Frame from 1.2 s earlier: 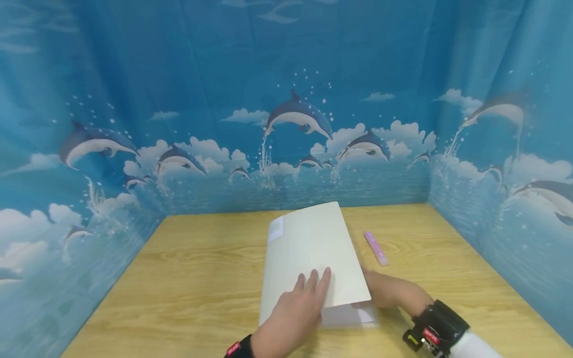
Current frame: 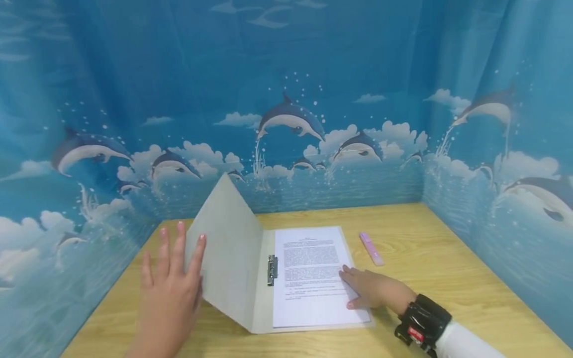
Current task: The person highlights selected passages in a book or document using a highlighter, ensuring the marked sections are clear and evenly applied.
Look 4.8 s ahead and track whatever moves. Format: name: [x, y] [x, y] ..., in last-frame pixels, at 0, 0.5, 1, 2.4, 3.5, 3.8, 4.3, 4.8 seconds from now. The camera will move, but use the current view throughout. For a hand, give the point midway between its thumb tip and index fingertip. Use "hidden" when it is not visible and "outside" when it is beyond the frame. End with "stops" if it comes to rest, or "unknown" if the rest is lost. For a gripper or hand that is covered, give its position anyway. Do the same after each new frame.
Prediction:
cream document folder: [235, 261] [219, 275] [221, 277] [215, 273] stops
pink highlighter: [372, 250] [372, 250] [372, 250] [372, 250] [370, 249] [370, 248] [334, 250] [317, 256]
pink highlighter cap: [364, 238] [364, 238] [364, 238] [364, 238] [364, 238] [364, 238] [322, 243] [310, 255]
left hand: [202, 261] [195, 296] [233, 291] [237, 295] [268, 263] [292, 253] [310, 253] [308, 260]

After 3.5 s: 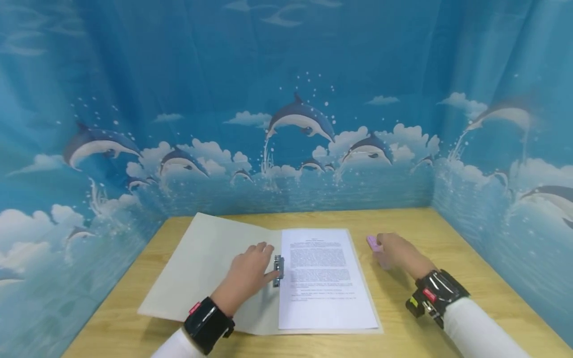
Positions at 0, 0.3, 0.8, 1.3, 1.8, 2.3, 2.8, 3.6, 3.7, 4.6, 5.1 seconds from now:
pink highlighter: [379, 254] [378, 252] [342, 253] [325, 259] [317, 263] [311, 263] [348, 229] [372, 226] [373, 225] [368, 228] [351, 227]
pink highlighter cap: [372, 242] [372, 242] [330, 245] [318, 258] [312, 263] [305, 262] [306, 259] hidden hidden [383, 266] [383, 266]
left hand: [275, 264] [299, 255] [318, 255] [315, 263] [313, 266] [308, 267] [304, 263] [383, 266] [385, 268] [350, 267] [284, 268]
right hand: [374, 252] [376, 256] [347, 260] [321, 261] [315, 266] [313, 264] [348, 233] [372, 229] [373, 229] [369, 232] [345, 226]

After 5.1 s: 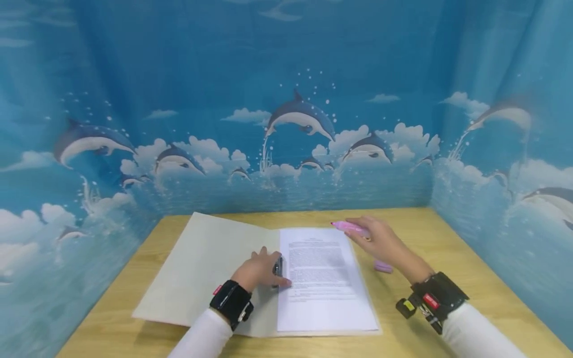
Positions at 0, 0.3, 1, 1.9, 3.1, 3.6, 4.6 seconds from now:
pink highlighter: [352, 229] [333, 223] [304, 229] [300, 232] [303, 234] [309, 234] [322, 233]
right hand: [345, 227] [326, 220] [299, 229] [298, 233] [301, 235] [306, 235] [319, 235]

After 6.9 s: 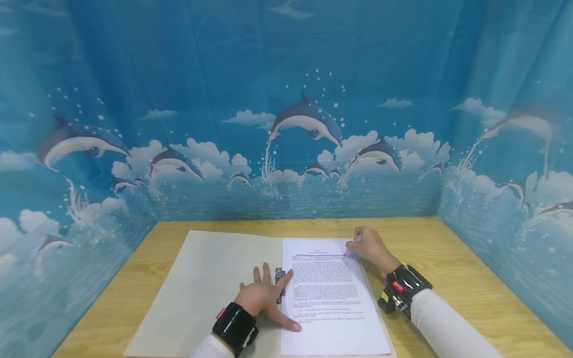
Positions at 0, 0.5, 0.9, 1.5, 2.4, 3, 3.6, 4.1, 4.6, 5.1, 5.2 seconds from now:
pink highlighter: [354, 245] [353, 244] [336, 230] [302, 242] [301, 246] [301, 245] [305, 245] [309, 245] [315, 244] [322, 245] [323, 245]
right hand: [351, 245] [351, 245] [330, 233] [297, 243] [296, 246] [297, 246] [301, 247] [305, 246] [311, 247] [318, 246] [320, 246]

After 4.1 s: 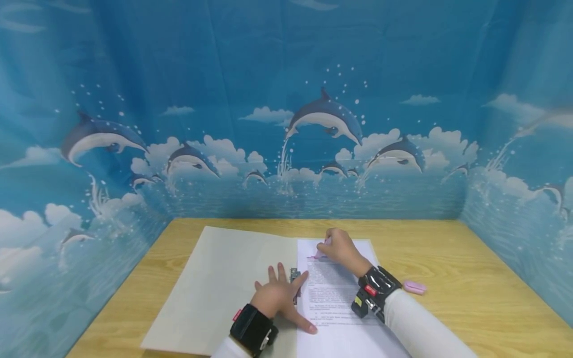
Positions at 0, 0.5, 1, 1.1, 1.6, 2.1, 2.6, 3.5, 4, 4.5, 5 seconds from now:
pink highlighter: [325, 246] [332, 246] [339, 246] [340, 246] [346, 246] [352, 246] [357, 246] [367, 248] [372, 247] [376, 247] [372, 242]
right hand: [321, 247] [327, 248] [335, 248] [336, 248] [342, 248] [347, 248] [353, 248] [363, 249] [368, 249] [371, 248] [368, 242]

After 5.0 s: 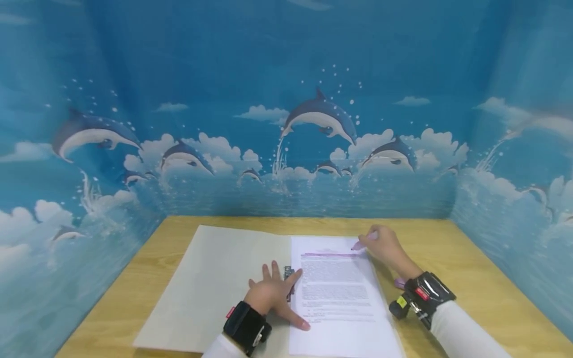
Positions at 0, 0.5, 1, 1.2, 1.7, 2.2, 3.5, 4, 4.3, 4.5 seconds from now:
pink highlighter: [365, 241] [331, 241] [314, 245] [313, 245] [312, 247] [312, 247] [320, 247] [325, 246] [328, 247] [329, 246]
right hand: [361, 240] [326, 242] [309, 246] [308, 246] [308, 248] [309, 249] [315, 249] [319, 249] [323, 248] [325, 249]

